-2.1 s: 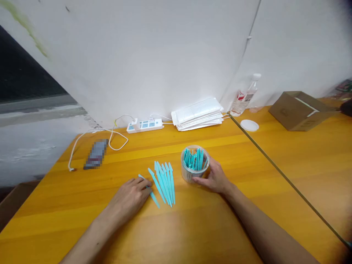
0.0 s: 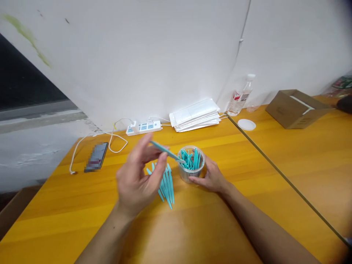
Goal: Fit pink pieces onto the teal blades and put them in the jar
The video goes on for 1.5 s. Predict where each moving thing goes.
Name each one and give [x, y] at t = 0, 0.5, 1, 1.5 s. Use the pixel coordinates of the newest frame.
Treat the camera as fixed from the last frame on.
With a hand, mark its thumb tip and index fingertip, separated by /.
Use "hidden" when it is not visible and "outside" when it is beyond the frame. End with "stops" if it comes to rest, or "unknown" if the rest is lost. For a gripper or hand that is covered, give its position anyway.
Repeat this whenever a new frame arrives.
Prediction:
teal plastic blade: [156, 186] [157, 184] [150, 191] [178, 154]
left hand: [163, 159]/[148, 135] [156, 187]/[161, 189] [155, 195]/[154, 200] [170, 159]/[167, 137]

